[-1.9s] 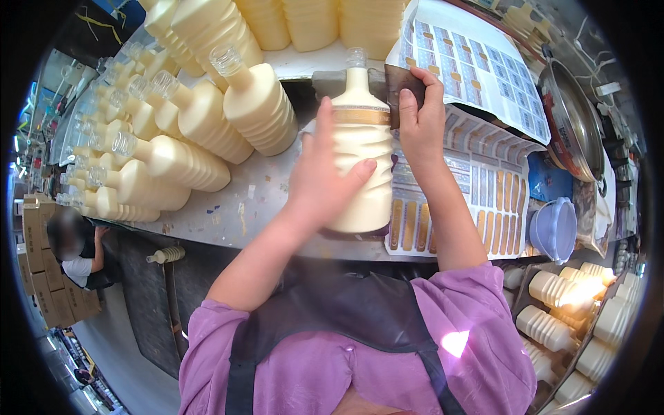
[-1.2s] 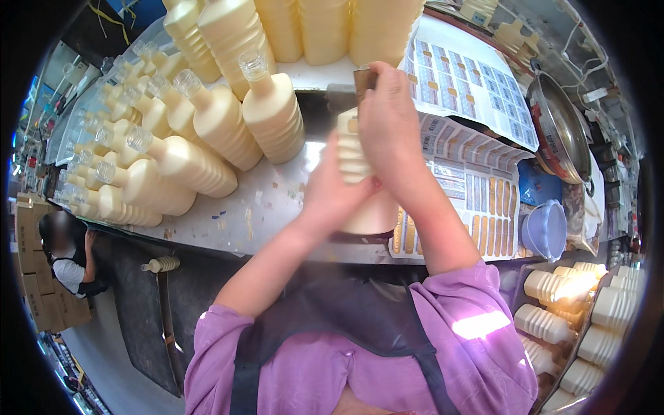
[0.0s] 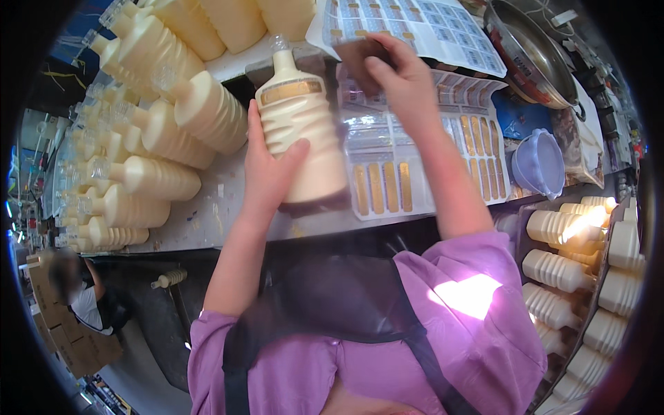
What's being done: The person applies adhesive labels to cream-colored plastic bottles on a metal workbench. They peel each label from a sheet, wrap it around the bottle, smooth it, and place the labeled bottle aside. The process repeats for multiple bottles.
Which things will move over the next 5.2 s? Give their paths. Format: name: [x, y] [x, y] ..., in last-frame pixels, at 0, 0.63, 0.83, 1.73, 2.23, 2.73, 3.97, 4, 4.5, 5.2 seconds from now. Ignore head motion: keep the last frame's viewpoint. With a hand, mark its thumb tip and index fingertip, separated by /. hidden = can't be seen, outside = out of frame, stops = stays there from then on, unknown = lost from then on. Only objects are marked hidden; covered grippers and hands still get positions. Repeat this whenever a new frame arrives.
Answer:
flat brown scraper: [361, 62] [431, 244] [442, 204] hidden hidden [423, 191] [360, 219] [361, 219] [360, 218] [378, 206]
clear label with gold emblem: hidden hidden hidden hidden hidden [366, 147] [319, 172] stops
left hand: [305, 142]/[258, 105] [293, 160]/[262, 131] [294, 165]/[264, 135] [298, 179]/[265, 144] [301, 178]/[267, 142] [301, 181]/[273, 150] [299, 173]/[273, 148] [299, 174]/[273, 148] [298, 173]/[272, 147] [288, 173]/[273, 148]
right hand: [371, 62]/[369, 44] [424, 213]/[426, 206] [446, 167]/[444, 159] [427, 85]/[424, 75] [431, 81]/[425, 73] [386, 138]/[387, 135] [338, 170]/[339, 172] [337, 170]/[339, 172] [336, 169]/[337, 172] [352, 162]/[350, 155]

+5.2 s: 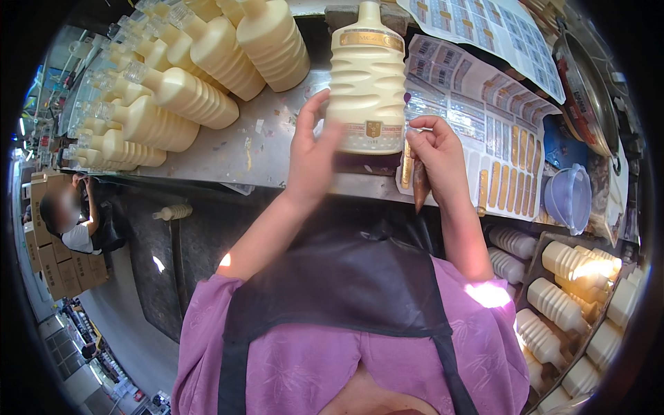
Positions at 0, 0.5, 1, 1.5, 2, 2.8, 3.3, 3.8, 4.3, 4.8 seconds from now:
flat brown scraper: [420, 183] [411, 179] [402, 184] [404, 184] [410, 180] [409, 184] [430, 179] [430, 184] [423, 195] [423, 188]
clear label with gold emblem: [372, 132] [372, 130] [372, 129] [372, 129] [373, 132] [375, 131] [383, 131] [378, 130] [349, 129] [369, 132]
left hand: [342, 122]/[329, 94] [363, 130]/[332, 91] [375, 136]/[337, 91] [368, 131]/[335, 91] [332, 118]/[331, 91] [341, 130]/[330, 101] [365, 156]/[333, 103] [358, 153]/[332, 103] [341, 146]/[327, 103] [351, 147]/[326, 102]
right hand: [407, 131]/[405, 124] [401, 123]/[393, 113] [384, 130]/[390, 111] [385, 130]/[391, 112] [397, 124]/[389, 115] [397, 128]/[394, 111] [430, 120]/[409, 117] [416, 139]/[405, 120] [411, 152]/[395, 122] [411, 134]/[401, 118]

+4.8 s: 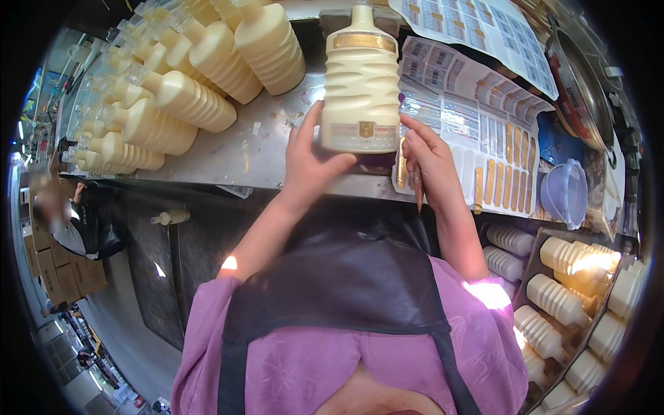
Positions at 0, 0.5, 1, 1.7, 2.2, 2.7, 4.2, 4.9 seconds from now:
flat brown scraper: [418, 186] [407, 183] [419, 138] [405, 123] [412, 137] [413, 117] [362, 132] [378, 143]
clear label with gold emblem: [364, 132] [369, 133] [370, 131] [370, 131] [371, 132] [370, 130] hidden [350, 130]
left hand: [347, 147]/[321, 103] [337, 123]/[329, 102] [339, 124]/[325, 96] [331, 122]/[322, 95] [337, 123]/[326, 98] [332, 123]/[326, 101] [365, 156]/[337, 104] [361, 151]/[328, 102]
right hand: [405, 133]/[396, 118] [387, 132]/[391, 115] [423, 118]/[414, 113] [398, 131]/[405, 105] [414, 138]/[425, 118] [412, 117]/[428, 99] [382, 135]/[379, 106] [381, 136]/[394, 119]

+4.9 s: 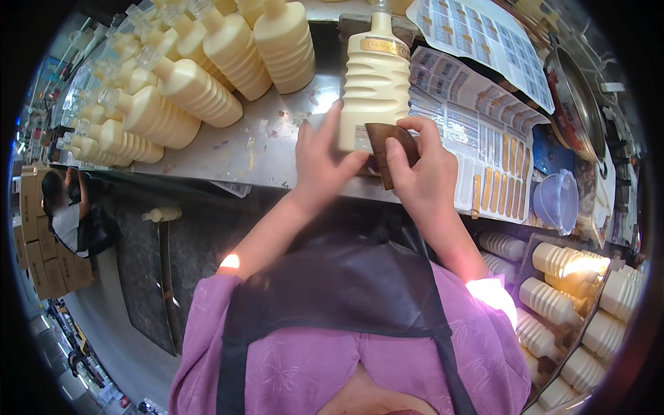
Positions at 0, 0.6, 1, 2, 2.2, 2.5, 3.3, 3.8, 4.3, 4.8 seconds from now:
flat brown scraper: [388, 147] [412, 149] [411, 130] [406, 180] [408, 178] [407, 179] [358, 136] [363, 141] [410, 155] [380, 156]
clear label with gold emblem: [360, 134] [379, 135] [377, 135] [379, 135] [380, 135] [382, 136] hidden hidden [378, 135] [356, 141]
left hand: [369, 155]/[340, 105] [337, 121]/[339, 105] [354, 129]/[343, 102] [348, 124]/[344, 111] [348, 126]/[341, 107] [358, 129]/[347, 110] [334, 115]/[344, 111] [326, 120]/[340, 113] [349, 126]/[337, 108] [344, 123]/[339, 107]
right hand: [392, 141]/[404, 126] [420, 137]/[422, 133] [415, 124]/[422, 112] [396, 135]/[393, 118] [399, 131]/[393, 116] [399, 133]/[394, 118] [380, 159]/[360, 142] [369, 151]/[369, 131] [413, 146]/[416, 135] [394, 151]/[403, 131]

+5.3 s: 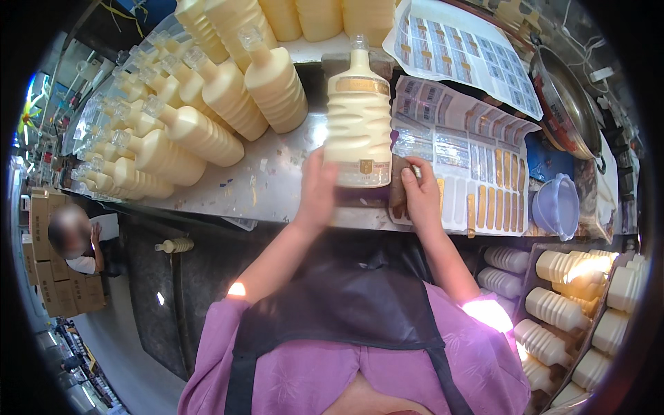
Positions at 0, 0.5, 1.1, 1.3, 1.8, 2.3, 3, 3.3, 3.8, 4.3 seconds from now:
flat brown scraper: [400, 183] [374, 101] [409, 96] [371, 106] [380, 94] [411, 184] [499, 147] [500, 145] [474, 194] [457, 217]
left hand: [330, 164]/[334, 146] [340, 167]/[329, 143] [343, 184]/[335, 148] [347, 189]/[335, 148] [356, 186]/[336, 141] [366, 184]/[345, 136] [357, 185]/[331, 135] [357, 186]/[331, 137] [361, 183]/[335, 132] [422, 211]/[440, 185]
right hand: [405, 169]/[407, 159] [382, 87]/[389, 78] [407, 97]/[413, 87] [376, 109]/[378, 96] [383, 98]/[382, 84] [398, 132]/[389, 125] [507, 115]/[510, 105] [509, 109]/[512, 97] [471, 151]/[471, 138] [463, 180]/[467, 165]

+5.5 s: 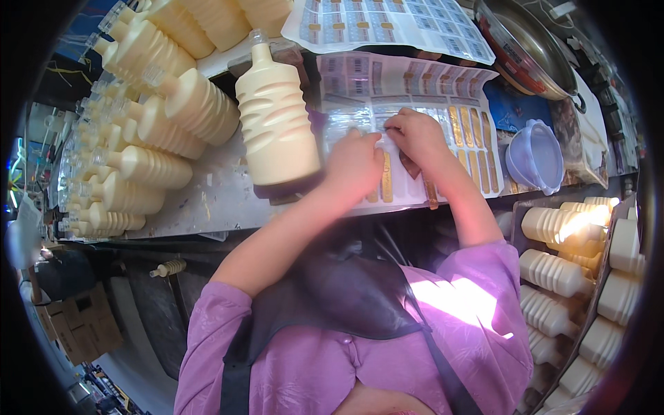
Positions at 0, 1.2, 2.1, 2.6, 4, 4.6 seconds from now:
flat brown scraper: [410, 165] [412, 185] [327, 132] [310, 121] [316, 122] [324, 124]
narrow clear strip label: hidden [370, 134] [281, 106] [273, 84] [277, 88] [277, 90]
left hand: [378, 151]/[375, 137] [368, 150]/[374, 142] [265, 121]/[265, 122] [253, 88]/[253, 91] [251, 88]/[254, 83] [250, 89]/[253, 84]
right hand: [392, 131]/[388, 124] [371, 141]/[366, 133] [286, 89]/[292, 93] [290, 68]/[296, 76] [295, 73]/[302, 81] [295, 77]/[307, 76]

